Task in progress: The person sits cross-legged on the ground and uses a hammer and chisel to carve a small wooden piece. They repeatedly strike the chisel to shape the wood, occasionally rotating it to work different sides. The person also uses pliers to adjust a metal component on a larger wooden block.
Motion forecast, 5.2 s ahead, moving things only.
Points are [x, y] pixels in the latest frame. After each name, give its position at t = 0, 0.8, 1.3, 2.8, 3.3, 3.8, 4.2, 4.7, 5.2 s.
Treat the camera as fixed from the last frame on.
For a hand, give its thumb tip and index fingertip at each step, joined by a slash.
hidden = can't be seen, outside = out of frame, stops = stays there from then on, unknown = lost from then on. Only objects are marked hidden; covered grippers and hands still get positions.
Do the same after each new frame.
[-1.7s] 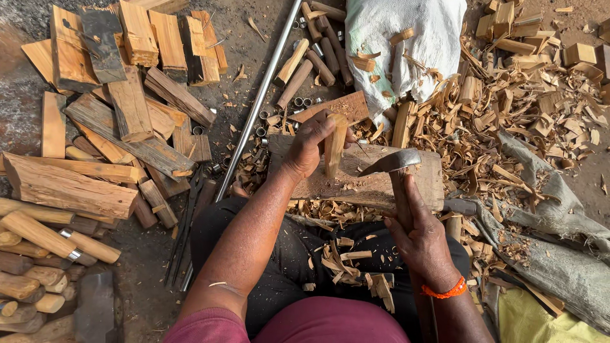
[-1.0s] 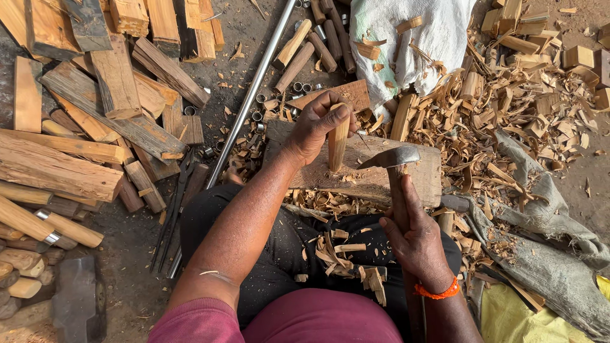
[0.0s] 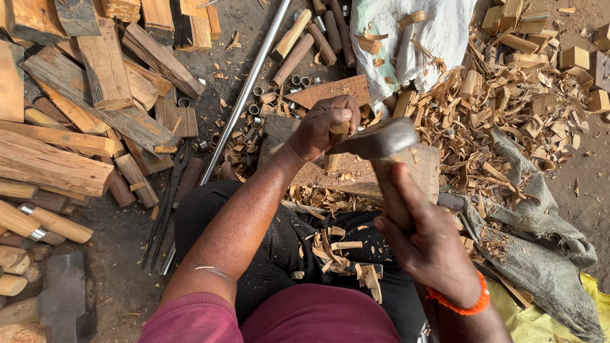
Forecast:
short carved wooden handle: [335, 145] [336, 142] [334, 141] [324, 134] [334, 144] stops
steel-headed adze hammer with wooden handle: [387, 170] [430, 169] [396, 172] [390, 173] [420, 171] [450, 171] [383, 162] [397, 163] [413, 164]
left hand: [344, 110]/[349, 122] [348, 109]/[351, 120] [342, 104]/[345, 115] [320, 84]/[335, 108] [343, 106]/[346, 118] stops
right hand: [379, 223]/[403, 163] [406, 226]/[450, 166] [384, 229]/[409, 174] [377, 220]/[401, 173] [401, 229]/[439, 170] [417, 233]/[477, 176] [376, 218]/[399, 160] [386, 220]/[415, 162] [397, 223]/[434, 161]

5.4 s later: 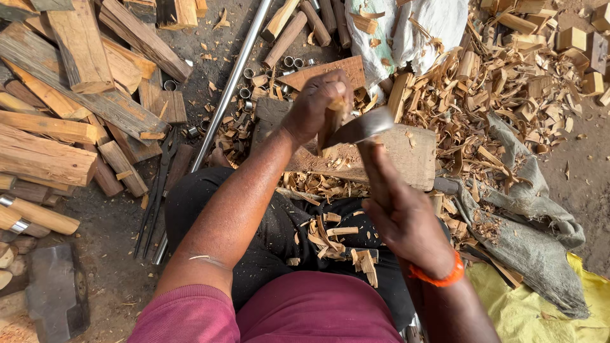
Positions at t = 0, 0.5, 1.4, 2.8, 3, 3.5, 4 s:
steel-headed adze hammer with wooden handle: [369, 151] [400, 151] [375, 154] [415, 145] [391, 147] [443, 137] [468, 143]
left hand: [337, 87]/[340, 100] [345, 95]/[345, 104] [336, 80]/[336, 91] [348, 93]/[349, 104] [347, 92]/[347, 105] [351, 98]/[349, 109] [353, 96]/[352, 109]
right hand: [370, 207]/[389, 145] [387, 210]/[415, 151] [372, 206]/[386, 153] [396, 200]/[435, 135] [382, 205]/[406, 146] [419, 201]/[470, 134] [429, 206]/[504, 133]

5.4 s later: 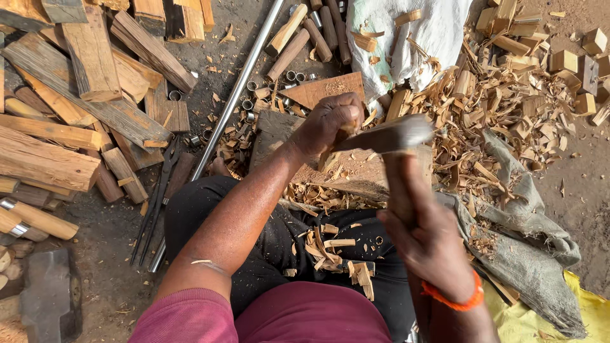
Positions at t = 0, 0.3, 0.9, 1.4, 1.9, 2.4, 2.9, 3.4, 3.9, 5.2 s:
short carved wooden handle: [332, 147] [335, 146] [333, 147] [337, 149] [339, 150] [326, 138] [328, 146] [331, 146] [331, 145] [345, 81]
steel-headed adze hammer with wooden handle: [398, 164] [466, 185] [421, 168] [457, 176] [438, 170] [424, 168] [392, 163] [423, 158] [425, 160] [381, 165]
left hand: [350, 109]/[350, 121] [351, 111]/[350, 122] [353, 110]/[350, 122] [358, 113]/[348, 125] [359, 114]/[350, 124] [330, 92]/[340, 115] [346, 109]/[341, 119] [349, 111]/[342, 122] [348, 110]/[341, 122] [312, 89]/[311, 77]
right hand: [384, 215]/[420, 152] [415, 230]/[478, 174] [394, 220]/[432, 158] [420, 225]/[480, 160] [407, 219]/[454, 159] [405, 220]/[446, 160] [384, 219]/[410, 161] [403, 217]/[448, 153] [403, 216]/[451, 155] [373, 209]/[391, 165]

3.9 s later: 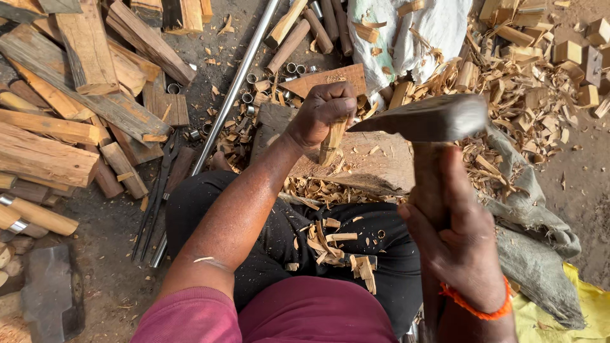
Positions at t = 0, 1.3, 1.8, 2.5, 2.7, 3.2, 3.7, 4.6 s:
short carved wooden handle: [333, 139] [347, 74] [342, 96] [327, 117] [328, 119] [325, 124] [328, 138] [328, 139]
steel-headed adze hammer with wooden handle: [430, 154] [384, 160] [382, 158] [381, 158] [382, 159] [387, 163] [445, 186] [420, 167]
left hand: [351, 104]/[343, 115] [314, 82]/[313, 70] [345, 123]/[350, 100] [316, 82]/[343, 108] [319, 82]/[343, 109] [326, 82]/[338, 106] [339, 105]/[342, 118] [341, 103]/[341, 117]
right hand: [407, 212]/[458, 150] [375, 204]/[394, 160] [373, 201]/[394, 156] [370, 204]/[393, 158] [368, 204]/[393, 158] [374, 206]/[397, 160] [413, 233]/[470, 176] [402, 222]/[439, 159]

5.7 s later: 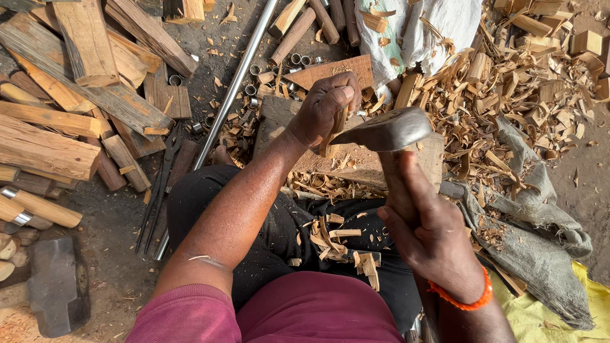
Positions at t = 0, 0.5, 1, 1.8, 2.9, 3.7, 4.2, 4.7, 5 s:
steel-headed adze hammer with wooden handle: [394, 158] [397, 162] [408, 160] [390, 157] [389, 162] [402, 166] [399, 166] [392, 160] [406, 158]
left hand: [348, 92]/[348, 106] [347, 91]/[348, 106] [349, 87]/[340, 99] [359, 78]/[344, 93] [345, 66]/[343, 86] [346, 90]/[345, 106] [340, 90]/[339, 107] [335, 89]/[336, 105] [337, 92]/[339, 110]
right hand: [384, 213]/[409, 153] [389, 217]/[412, 157] [399, 219]/[427, 166] [380, 209]/[400, 155] [380, 211]/[399, 164] [386, 223]/[418, 165] [381, 217]/[415, 157] [375, 213]/[405, 153] [390, 217]/[423, 159]

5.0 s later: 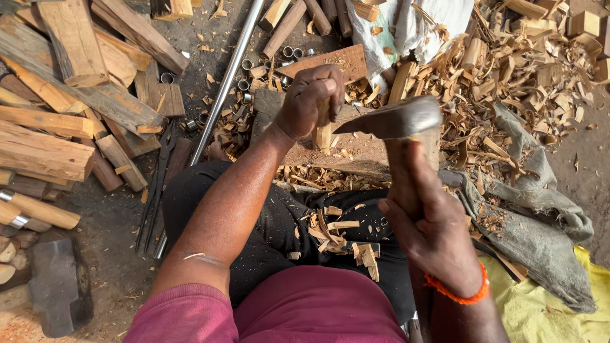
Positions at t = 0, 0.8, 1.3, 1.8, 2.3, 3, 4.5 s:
short carved wooden handle: [323, 122] [324, 119] [327, 119] [330, 111] [322, 116] stops
steel-headed adze hammer with wooden handle: [399, 147] [359, 154] [360, 153] [372, 148] [399, 146] [356, 157] [378, 152]
left hand: [329, 83]/[332, 101] [336, 83]/[336, 97] [338, 80]/[339, 95] [336, 65]/[335, 83] [328, 72]/[327, 85] [331, 83]/[330, 99] [333, 75]/[329, 90]
right hand: [386, 207]/[417, 147] [359, 205]/[369, 150] [362, 205]/[369, 152] [368, 204]/[385, 144] [389, 206]/[416, 148] [361, 210]/[368, 154] [371, 204]/[389, 145]

